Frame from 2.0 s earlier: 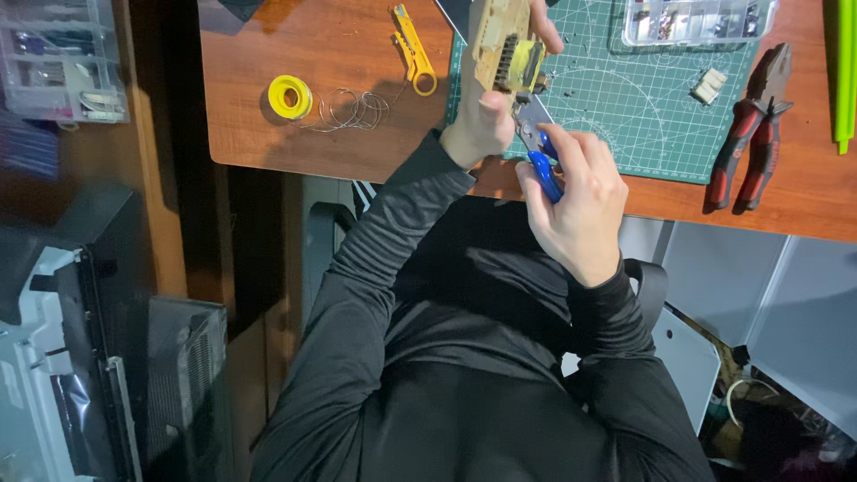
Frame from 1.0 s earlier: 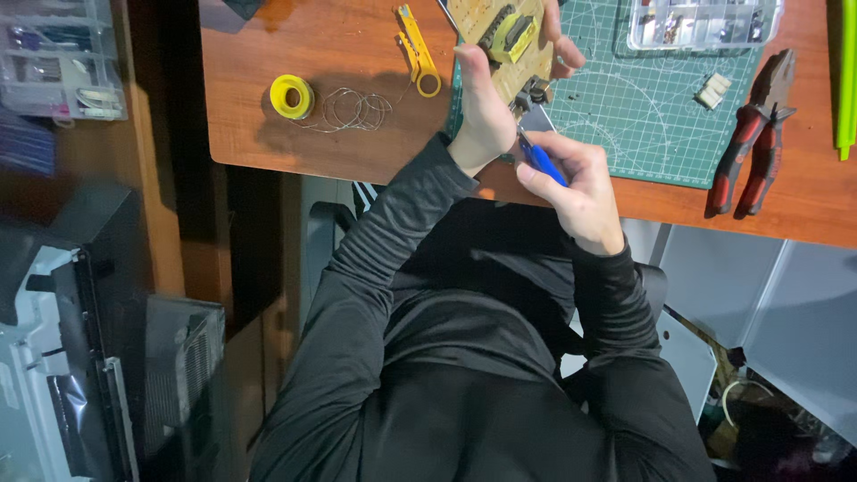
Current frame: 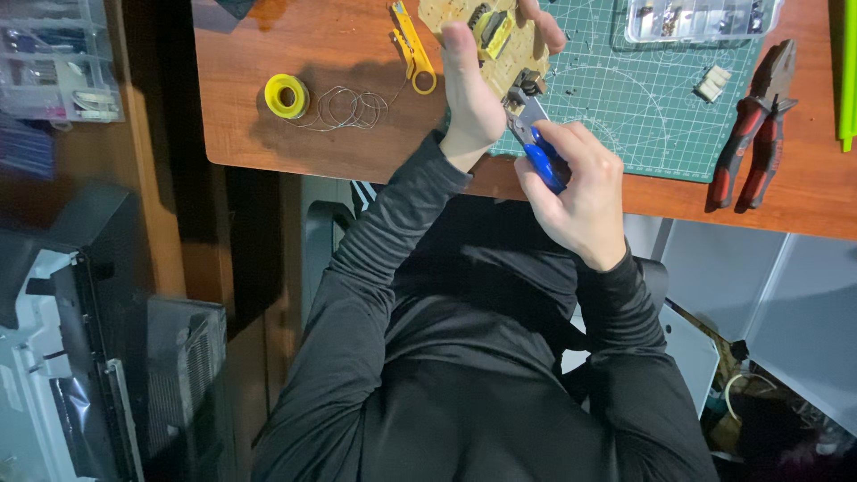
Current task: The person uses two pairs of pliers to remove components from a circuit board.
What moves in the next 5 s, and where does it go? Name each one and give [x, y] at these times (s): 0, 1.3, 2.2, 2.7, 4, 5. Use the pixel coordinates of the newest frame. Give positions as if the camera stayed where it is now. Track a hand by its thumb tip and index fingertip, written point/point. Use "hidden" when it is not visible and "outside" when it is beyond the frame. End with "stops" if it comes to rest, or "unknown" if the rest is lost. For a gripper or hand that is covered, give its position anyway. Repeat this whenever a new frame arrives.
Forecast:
tan circuit board: [490, 32] [486, 36] [494, 46] [498, 59] [489, 37] [504, 46]
blue-handled flush cutters: [538, 153] [600, 140] [538, 162] [542, 161] [530, 151] [519, 168]
left hand: [447, 35]/[535, 23] [432, 24]/[529, 21] [464, 88]/[540, 30] [484, 121]/[523, 30] [439, 49]/[543, 25] [446, 7]/[539, 30]
right hand: [526, 163]/[530, 135] [598, 156]/[569, 113] [520, 167]/[540, 129] [526, 168]/[538, 139] [515, 168]/[505, 153] [507, 208]/[498, 177]

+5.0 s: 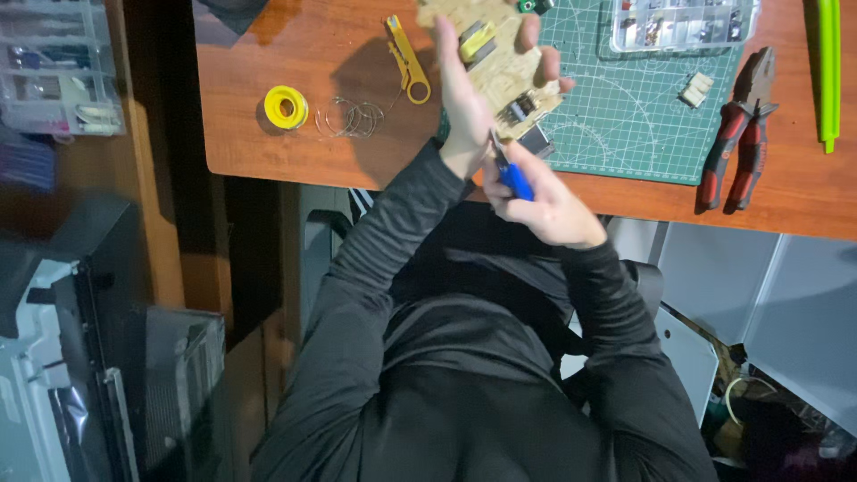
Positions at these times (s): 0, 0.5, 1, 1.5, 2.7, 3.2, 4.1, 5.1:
tan circuit board: [493, 56] [483, 55] [472, 36] [504, 35] [482, 31] [487, 26] [499, 29] [494, 35]
blue-handled flush cutters: [510, 173] [516, 179] [569, 166] [594, 150] [587, 148] [594, 92] [586, 94] [571, 107]
left hand: [437, 21]/[525, 41] [422, 24]/[517, 37] [399, 21]/outside [460, 20]/outside [543, 60]/[547, 24] [541, 56]/[549, 23] [551, 77]/[568, 66] [497, 33]/[542, 33]
right hand: [499, 212]/[490, 182] [501, 211]/[493, 181] [569, 176]/[538, 143] [594, 144]/[567, 119] [593, 146]/[572, 123] [560, 85]/[559, 86] [557, 81]/[558, 97] [548, 102]/[540, 102]

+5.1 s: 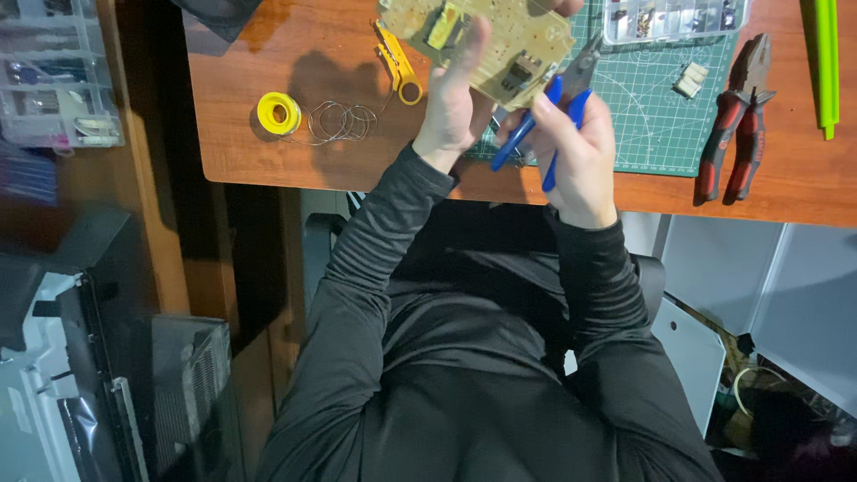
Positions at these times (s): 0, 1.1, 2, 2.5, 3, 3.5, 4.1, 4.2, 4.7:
tan circuit board: [479, 35] [499, 59] [506, 58] [503, 63] [501, 67] [491, 55] [472, 42] [470, 43] [458, 36]
blue-handled flush cutters: [560, 104] [514, 199] [507, 189] [505, 185] [511, 183] [510, 169] [501, 156] [504, 157] [561, 164]
left hand: [481, 33]/[528, 30] [486, 40]/[556, 52] [444, 55]/[437, 17] [446, 48]/[567, 37] [462, 92]/[568, 49] [440, 54]/[544, 50] [408, 25]/[514, 23] [407, 28]/[510, 19] [389, 41]/outside
right hand: [536, 100]/[529, 100] [507, 209]/[481, 178] [515, 190]/[477, 188] [513, 186]/[475, 186] [517, 179]/[483, 185] [495, 184]/[496, 183] [491, 174]/[485, 145] [501, 179]/[479, 142] [550, 178]/[540, 128]

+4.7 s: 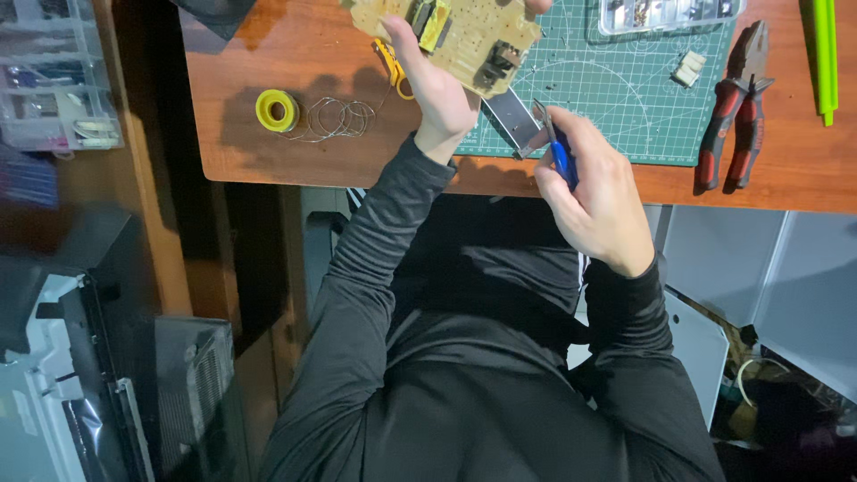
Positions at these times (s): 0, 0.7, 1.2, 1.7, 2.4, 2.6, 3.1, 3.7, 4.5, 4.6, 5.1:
tan circuit board: [455, 29] [453, 35] [476, 46] [477, 47] [453, 54] [460, 59] [500, 63] [506, 69] [512, 76] [503, 65] [471, 41]
blue-handled flush cutters: [560, 154] [604, 114] [612, 108] stops
red and black combination pliers: [738, 106] [738, 106] [738, 106] [744, 95] [637, 150] [592, 158] [576, 162] [572, 152] [567, 158] [560, 162] [546, 162]
left hand: [386, 35]/outside [454, 81]/[511, 5] [437, 78]/[517, 41] [457, 77]/[527, 30] [472, 119]/[503, 27] [478, 120]/[512, 30] [487, 136]/[540, 39] [472, 138]/[542, 45] [478, 133]/[550, 33] [463, 120]/[540, 32] [424, 64]/[527, 39]
right hand: [549, 169]/[539, 119] [581, 110]/[612, 95] [679, 113]/[726, 119] [738, 104]/[755, 120] [605, 186]/[609, 181] [582, 186]/[571, 168] [580, 192]/[572, 163] [580, 186]/[560, 155] [564, 189]/[564, 167] [556, 190]/[584, 182] [543, 188]/[568, 171]

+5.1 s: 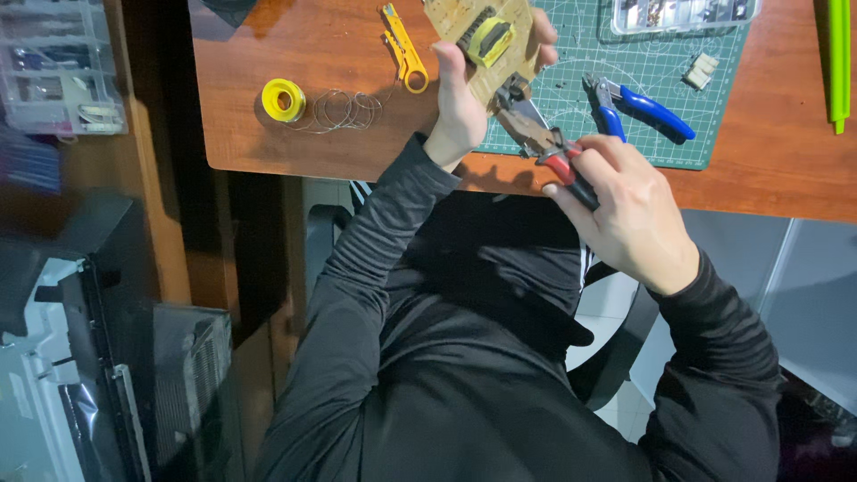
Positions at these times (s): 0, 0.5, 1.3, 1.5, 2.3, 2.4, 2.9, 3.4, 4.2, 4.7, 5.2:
tan circuit board: [485, 35] [487, 39] [495, 35] [488, 29] [498, 52] [505, 59] [501, 58] [514, 78] [458, 38] [492, 57] [510, 75]
left hand: [436, 57]/[541, 34] [434, 53]/[540, 42] [428, 29]/[552, 48] [416, 19]/[539, 17] [466, 108]/[542, 14] [470, 124]/[544, 16] [472, 124]/[540, 30] [478, 126]/[557, 28] [400, 65]/[520, 41] [442, 114]/[552, 21] [465, 133]/[555, 31]
right hand: [552, 187]/[577, 171] [542, 187]/[570, 182] [535, 188]/[557, 191] [535, 183]/[560, 190] [550, 189]/[556, 170] [549, 191]/[557, 165] [550, 188]/[558, 167] [552, 182]/[571, 180] [537, 182]/[550, 189] [544, 196]/[563, 200] [544, 187]/[547, 185]

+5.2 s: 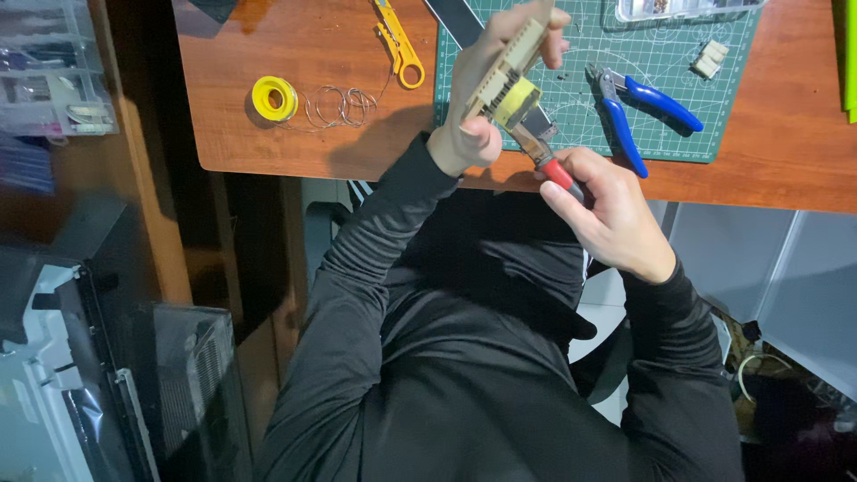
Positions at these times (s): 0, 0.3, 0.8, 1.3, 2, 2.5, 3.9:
tan circuit board: [509, 74] [489, 53] [451, 41] [455, 16] [526, 35] [541, 40] [525, 36]
red and black combination pliers: [553, 167] [542, 166] [537, 165] [566, 167] [632, 138] [642, 134] [714, 57]
left hand: [462, 136]/[556, 26] [460, 111]/[527, 20] [404, 86]/[520, 36] [382, 26]/outside outside/[582, 2] outside/[599, 21] [459, 2]/[581, 5]
right hand: [546, 186]/[549, 183] [533, 180]/[556, 180] [529, 177]/[550, 192] [553, 180]/[575, 190] [618, 151]/[642, 159] [627, 147]/[648, 159] [683, 89]/[711, 75]

